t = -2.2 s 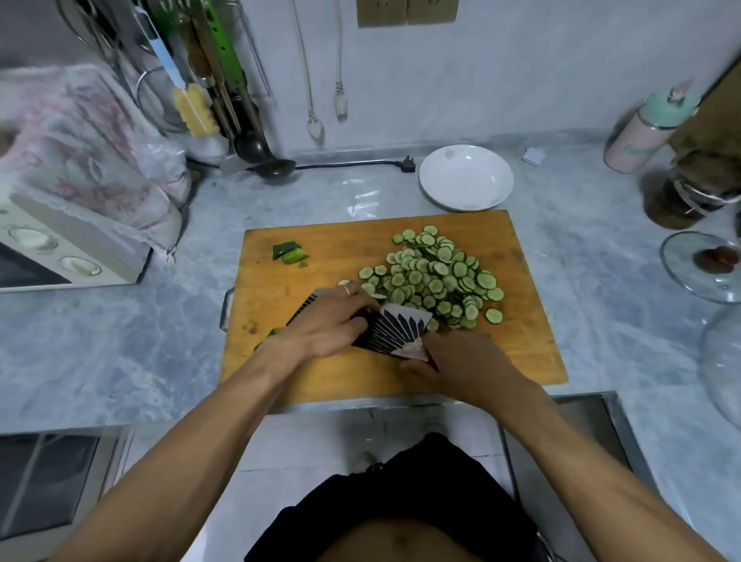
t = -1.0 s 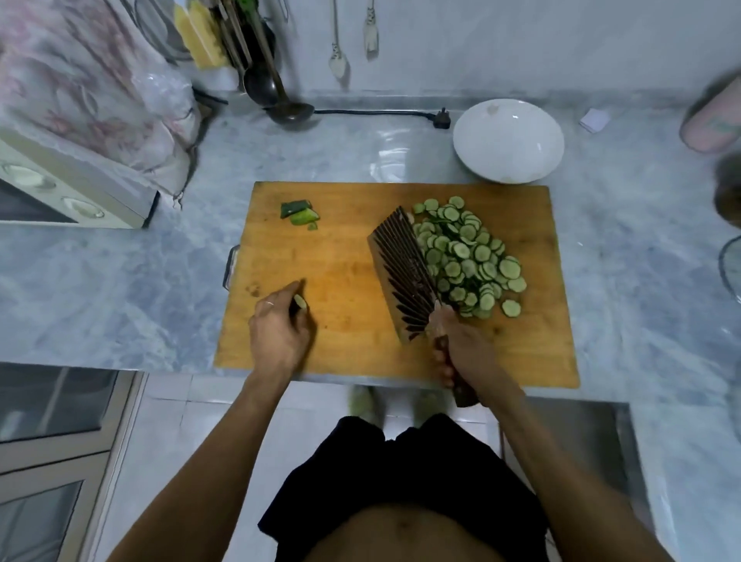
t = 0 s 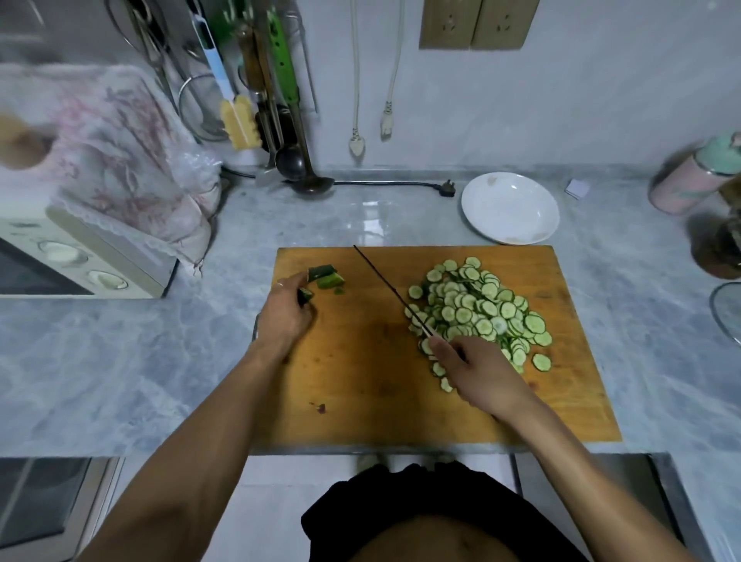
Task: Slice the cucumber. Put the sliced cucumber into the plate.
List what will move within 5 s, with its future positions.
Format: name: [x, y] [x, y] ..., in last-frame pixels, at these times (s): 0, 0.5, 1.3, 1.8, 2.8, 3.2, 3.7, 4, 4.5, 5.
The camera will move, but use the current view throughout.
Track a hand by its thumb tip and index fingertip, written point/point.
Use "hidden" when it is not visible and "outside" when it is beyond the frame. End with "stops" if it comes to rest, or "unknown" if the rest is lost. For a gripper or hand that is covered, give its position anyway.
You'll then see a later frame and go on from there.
cleaver with black striped blade: [394, 292] [393, 283] [464, 359] [609, 314] [548, 323] [538, 321] [541, 320] [540, 320] [542, 305] [568, 242]
pile of cucumber slices: [478, 313] [478, 313] [478, 313] [478, 313] [485, 314] [484, 315] [479, 311] [479, 310] [488, 297] [534, 222]
left hand: [309, 305]/[308, 272] [341, 291]/[331, 271] [418, 307]/[441, 293] [450, 319]/[449, 306] [517, 314]/[480, 289] [542, 314]/[507, 282] [544, 309]/[522, 288] [543, 307]/[521, 289] [537, 294]/[517, 276] [561, 233]/[547, 219]
right hand: [431, 335]/[455, 371] [430, 328]/[460, 356] [503, 413]/[528, 417] [632, 359]/[618, 394] [576, 347]/[577, 382] [560, 341]/[564, 372] [561, 341]/[568, 370] [564, 340]/[569, 370] [563, 326]/[570, 356] [584, 261]/[580, 287]

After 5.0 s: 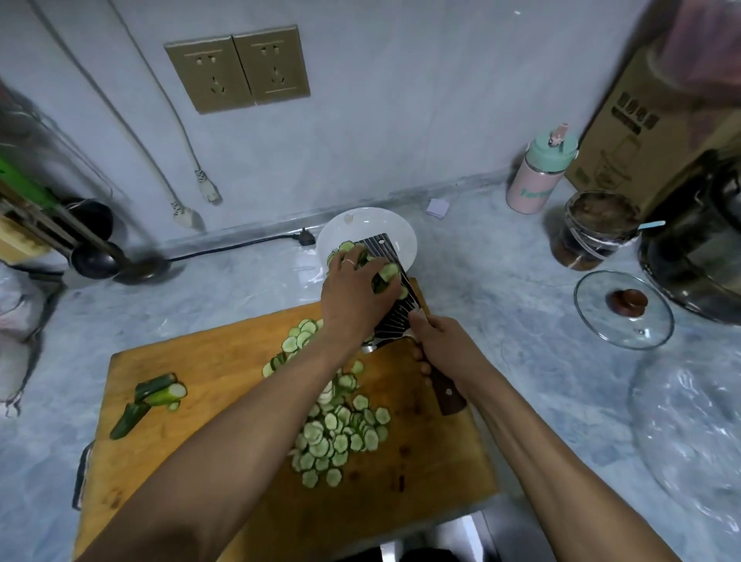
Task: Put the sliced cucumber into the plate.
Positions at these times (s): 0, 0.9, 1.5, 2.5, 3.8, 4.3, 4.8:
cleaver with black striped blade: [390, 292] [405, 232] [408, 231] [421, 243] [456, 326] [437, 359] [436, 401]
white plate: [366, 241] [366, 241] [366, 241] [362, 248] [401, 323] stops
pile of cucumber slices: [368, 269] [376, 238] [356, 243] [359, 250] [389, 324] [328, 418] [329, 410]
left hand: [394, 277]/[383, 261] [371, 233]/[371, 213] [381, 240]/[397, 214] [322, 250]/[319, 244] [350, 326]/[353, 340] [340, 348]/[348, 346] [361, 392]/[365, 372]
right hand: [410, 309]/[412, 339] [421, 244]/[424, 267] [425, 242]/[430, 266] [442, 261]/[440, 285] [493, 359]/[488, 393] [472, 399]/[481, 435] [470, 455]/[470, 487]

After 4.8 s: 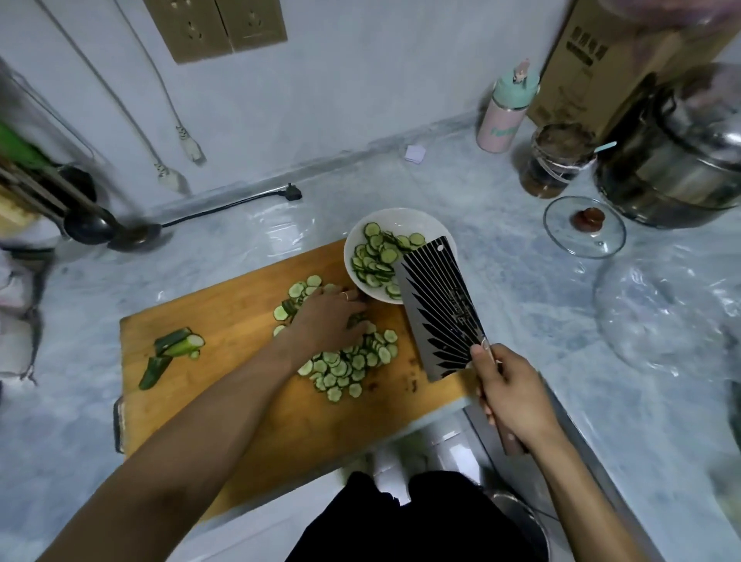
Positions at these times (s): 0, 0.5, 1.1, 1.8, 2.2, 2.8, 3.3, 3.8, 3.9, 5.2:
cleaver with black striped blade: [440, 309] [458, 379] [382, 381] [360, 392] [352, 368] [441, 271] [453, 258] [462, 248] [463, 245] [467, 244]
pile of cucumber slices: [342, 342] [342, 351] [335, 345] [321, 340] [314, 325] [417, 235] [417, 233] [411, 251] [406, 242] [407, 253]
left hand: [370, 320]/[369, 306] [336, 315]/[328, 298] [356, 339]/[332, 316] [362, 354]/[333, 328] [349, 324]/[326, 303] [438, 242]/[418, 223] [424, 228]/[413, 215] [433, 235]/[427, 226] [448, 258]/[445, 249] [423, 243]/[440, 212]
right hand: [474, 345]/[475, 372] [485, 425]/[480, 457] [398, 416]/[394, 441] [377, 410]/[377, 437] [370, 380]/[374, 409] [456, 287]/[452, 318] [472, 273]/[476, 303] [483, 262]/[491, 290] [482, 259]/[488, 287] [493, 257]/[498, 286]

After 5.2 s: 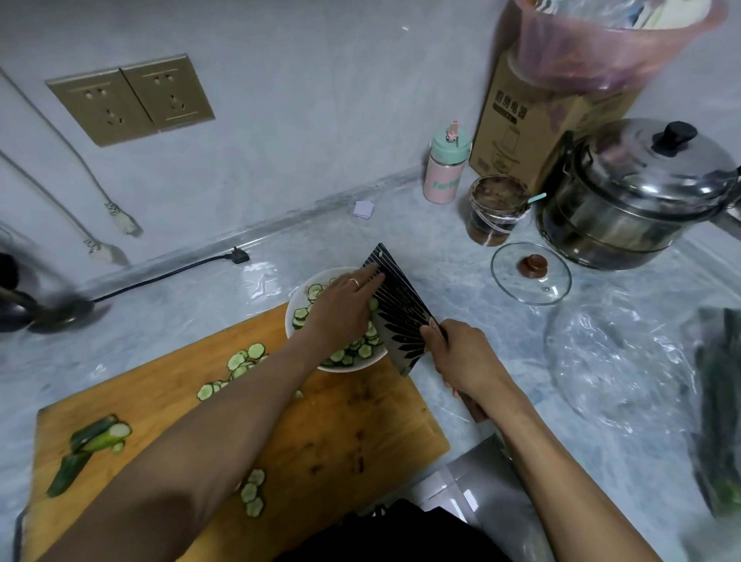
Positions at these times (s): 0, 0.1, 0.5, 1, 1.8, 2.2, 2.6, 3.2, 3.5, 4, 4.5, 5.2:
cleaver with black striped blade: [399, 308] [399, 307] [405, 308] [414, 314] [392, 318] [389, 325] [347, 378] [343, 460] [344, 468] [304, 466] [288, 454] [303, 447]
pile of cucumber slices: [342, 322] [342, 322] [342, 322] [345, 318] [342, 327] [341, 329] [251, 392] [241, 421] [242, 442] [252, 435] [243, 439] [240, 445]
left hand: [363, 305]/[378, 272] [360, 309]/[373, 275] [362, 332]/[370, 309] [360, 331]/[360, 296] [342, 331]/[339, 283] [342, 333]/[339, 289] [243, 388]/[242, 373] [294, 402]/[294, 371] [274, 457]/[288, 414] [246, 426]/[241, 397] [250, 390]/[245, 361] [240, 431]/[231, 395]
right hand: [426, 321]/[435, 350] [427, 321]/[434, 350] [436, 325]/[441, 352] [444, 330]/[454, 356] [426, 342]/[443, 371] [421, 348]/[438, 378] [390, 418]/[400, 452] [385, 507]/[392, 541] [370, 520]/[373, 557] [325, 519]/[329, 554] [305, 504]/[312, 533] [324, 495]/[326, 523]

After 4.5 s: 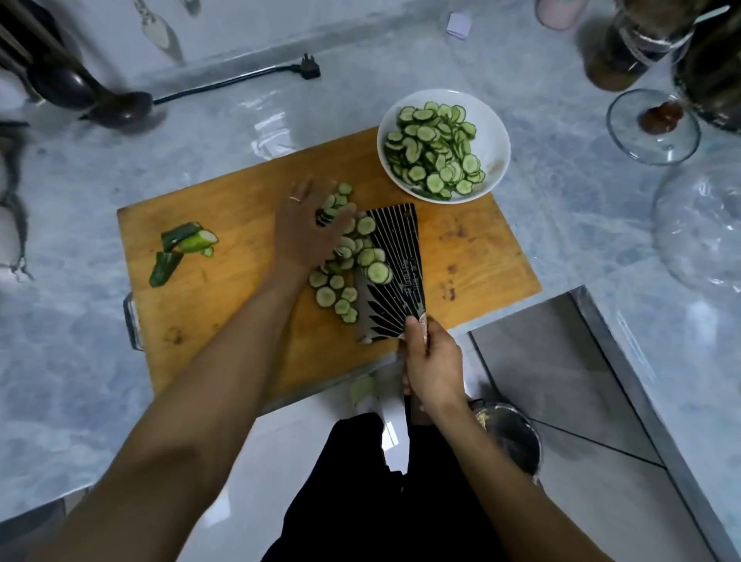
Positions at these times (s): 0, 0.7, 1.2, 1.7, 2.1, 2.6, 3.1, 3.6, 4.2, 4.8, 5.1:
cleaver with black striped blade: [390, 272] [403, 269] [388, 272] [376, 257] [398, 204] [508, 135] [518, 130] [526, 131] [528, 136] [543, 122] [564, 135]
pile of cucumber slices: [351, 249] [346, 256] [364, 249] [356, 233] [379, 174] [471, 122] [457, 135] [440, 160] [442, 165] [435, 147] [436, 147]
left hand: [350, 207]/[332, 184] [341, 246]/[321, 215] [377, 235]/[363, 219] [384, 233]/[363, 219] [409, 172]/[381, 158] [496, 126]/[484, 113] [480, 135]/[472, 119] [477, 130]/[477, 124] [468, 128]/[473, 108] [452, 161]/[459, 137] [466, 164]/[470, 150]
right hand: [411, 315]/[410, 342] [425, 311]/[421, 337] [402, 318]/[400, 341] [386, 300]/[384, 325] [411, 243]/[414, 273] [520, 173]/[513, 205] [532, 163]/[529, 196] [544, 167]/[548, 195] [551, 172]/[560, 200] [566, 160]/[576, 190] [587, 180]/[585, 218]

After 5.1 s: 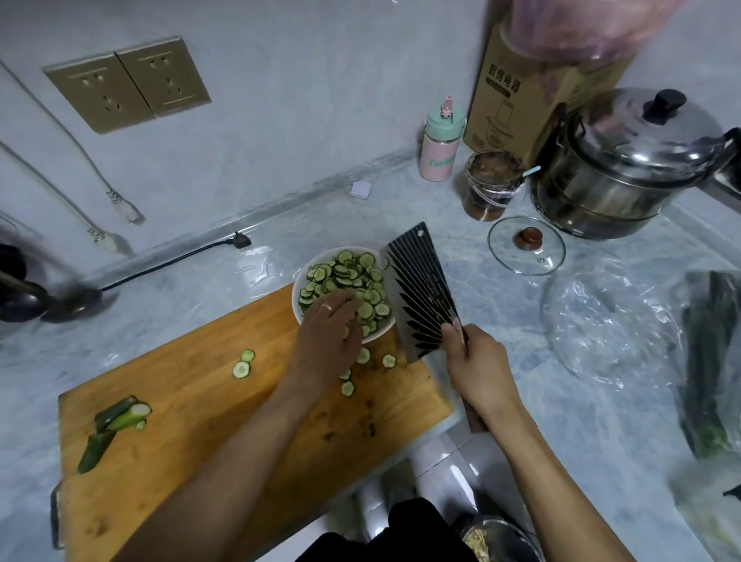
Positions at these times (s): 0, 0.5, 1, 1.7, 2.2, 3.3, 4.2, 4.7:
cleaver with black striped blade: [419, 291] [427, 391] [403, 401] [364, 404] [325, 424] [313, 420] [339, 337] [393, 289]
left hand: [353, 319]/[358, 304] [294, 374]/[289, 357] [261, 369]/[244, 350] [300, 389]/[271, 365] [292, 377]/[276, 358] [297, 376]/[294, 365] [338, 296]/[335, 288] [355, 280]/[358, 271]
right hand: [445, 323]/[452, 354] [453, 429]/[452, 458] [430, 442]/[434, 472] [386, 443]/[390, 468] [351, 458]/[358, 479] [329, 463]/[337, 488] [359, 368]/[367, 393] [417, 313]/[423, 343]

